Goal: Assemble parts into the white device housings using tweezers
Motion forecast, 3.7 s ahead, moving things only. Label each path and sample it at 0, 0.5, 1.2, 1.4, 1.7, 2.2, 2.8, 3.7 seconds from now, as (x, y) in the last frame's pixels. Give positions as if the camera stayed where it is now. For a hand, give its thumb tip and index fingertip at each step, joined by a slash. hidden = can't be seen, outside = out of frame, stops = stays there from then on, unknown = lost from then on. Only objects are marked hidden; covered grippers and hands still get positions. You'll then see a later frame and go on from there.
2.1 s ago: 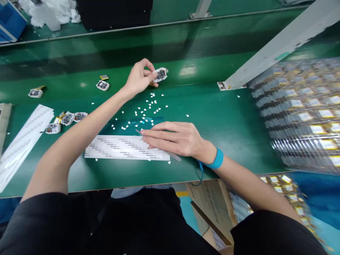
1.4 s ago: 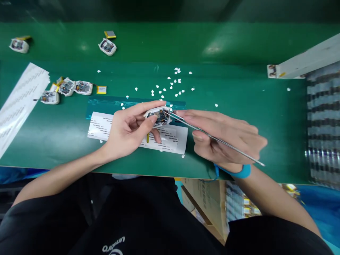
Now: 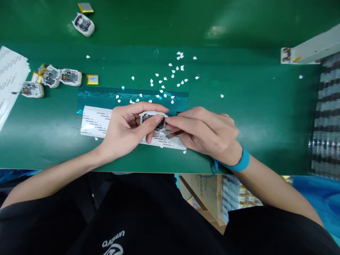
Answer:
white device housing with battery: (154, 121) (161, 127) (161, 128) (160, 128) (160, 130) (164, 130) stops
metal tweezers: (174, 133) (190, 126) (183, 137) (181, 142) (175, 145) (187, 115) (222, 104) (202, 99)
left hand: (164, 116)/(171, 114) (168, 127)/(179, 122) (168, 128)/(170, 113) (166, 129)/(161, 121) (165, 128)/(159, 129) (167, 134)/(165, 126) (167, 130)/(174, 128) (166, 129)/(168, 124)
right hand: (171, 121)/(162, 124) (173, 115)/(171, 117) (185, 119)/(169, 116) (179, 132)/(166, 124) (177, 130)/(163, 123) (163, 131)/(170, 127) (207, 96)/(196, 123) (183, 119)/(187, 120)

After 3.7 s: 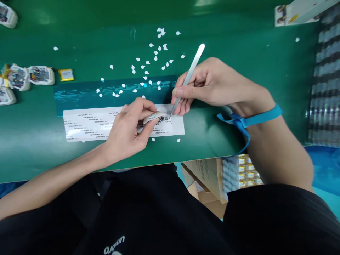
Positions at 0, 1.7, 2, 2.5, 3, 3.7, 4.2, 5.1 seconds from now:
white device housing with battery: (153, 119) (160, 121) (158, 121) (165, 119) (168, 120) (131, 81) (115, 71) (133, 94)
metal tweezers: (187, 80) (210, 70) (211, 72) (213, 74) (214, 75) (243, 77) (191, 136) (179, 144)
left hand: (155, 120)/(156, 114) (166, 130)/(174, 110) (158, 117)/(168, 110) (160, 118)/(165, 118) (161, 120)/(169, 117) (148, 79)/(141, 95) (128, 83)/(118, 92) (140, 98)/(127, 105)
right hand: (168, 106)/(175, 107) (168, 87)/(168, 107) unknown

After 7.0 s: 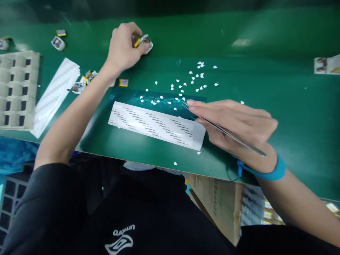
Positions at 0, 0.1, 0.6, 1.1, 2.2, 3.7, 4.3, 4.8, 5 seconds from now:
white device housing with battery: (146, 45) (134, 36) stops
white device housing with battery: (109, 79) (109, 79) (101, 73) (180, 85) (183, 111) (179, 120) (182, 120) (185, 124) (185, 125)
metal tweezers: (223, 130) (227, 129) (233, 133) (268, 93) (208, 132) (190, 141) (221, 112) (216, 107) (215, 105)
left hand: (148, 46)/(144, 38) (127, 42)/(127, 29) (110, 71)/(110, 69) (197, 80)/(173, 90) (184, 108)/(192, 106) (179, 121)/(182, 117) (192, 117)/(181, 119) (194, 126)/(184, 120) (191, 126)/(186, 121)
right hand: (193, 122)/(188, 110) (195, 120)/(189, 109) (196, 115)/(191, 112) (228, 97)/(213, 101) (190, 116)/(187, 114) (194, 121)/(181, 115) (191, 114)/(181, 114) (188, 122)/(185, 121) (189, 119)/(186, 123)

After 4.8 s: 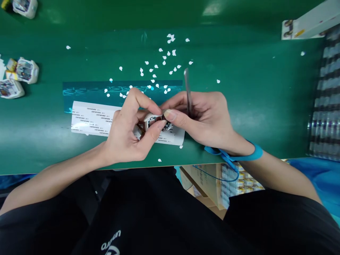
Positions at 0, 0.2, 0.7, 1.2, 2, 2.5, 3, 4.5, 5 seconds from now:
white device housing with battery: (158, 122) (158, 122) (156, 119) (160, 114) (169, 123) (167, 122) (175, 132) (177, 126) (177, 124)
metal tweezers: (189, 96) (188, 93) (184, 99) (191, 89) (197, 93) (222, 80) (210, 85) (234, 87) (243, 82)
blue transparent film strip: (122, 93) (122, 93) (122, 93) (122, 93) (122, 93) (122, 93) (122, 93) (134, 90) (127, 91)
left hand: (168, 123)/(156, 116) (165, 121)/(158, 117) (173, 126)/(160, 117) (168, 121)/(161, 114) (169, 120)/(160, 125) (167, 125)/(176, 117) (174, 141)/(184, 128) (165, 124)/(179, 116) (162, 122)/(172, 118)
right hand: (160, 121)/(158, 117) (160, 116)/(160, 117) (158, 114)/(158, 116) (166, 102)/(163, 114) (177, 107)/(201, 120) (214, 54)/(209, 82) (192, 81)/(185, 114) (197, 88)/(211, 85) unknown

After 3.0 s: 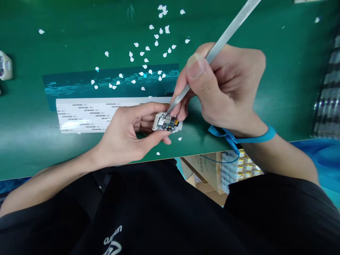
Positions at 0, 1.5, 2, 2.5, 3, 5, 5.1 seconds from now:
white device housing with battery: (167, 123) (166, 113) (164, 112) (116, 48) (141, 77) outside outside
metal tweezers: (210, 58) (239, 62) (251, 53) (268, 42) (247, 103) (192, 85) (181, 77)
blue transparent film strip: (112, 84) (120, 79) (115, 82) (120, 81) stops
left hand: (171, 133)/(181, 118) (161, 115)/(175, 105) (158, 113)/(168, 108) (134, 43)/(131, 54) (137, 69)/(139, 76) unknown
right hand: (187, 55)/(181, 101) (194, 68)/(211, 62) unknown

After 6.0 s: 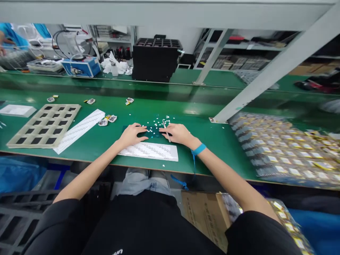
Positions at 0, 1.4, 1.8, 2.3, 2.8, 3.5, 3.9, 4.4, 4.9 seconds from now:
metal tweezers: (167, 132) (176, 120) (162, 129) (177, 119) (194, 113) (193, 112) (192, 113) stops
blue transparent film strip: (150, 134) (151, 137) (149, 138) (153, 133) (158, 122) (155, 92) (154, 94) (152, 91) (149, 94)
left hand: (146, 137)/(148, 131) (147, 139)/(150, 131) (147, 136)/(150, 132) (148, 127)/(149, 130) (151, 107)/(153, 109) (154, 87)/(152, 88) (152, 95)/(149, 91) (149, 94)/(146, 90) (148, 93)/(144, 91)
right hand: (163, 134)/(159, 131) (169, 120)/(167, 119) (156, 137)/(154, 129) (169, 120)/(166, 119) (193, 106)/(184, 111) (191, 105)/(183, 110) (186, 107)/(183, 111) (185, 108)/(183, 111) (188, 106)/(184, 110)

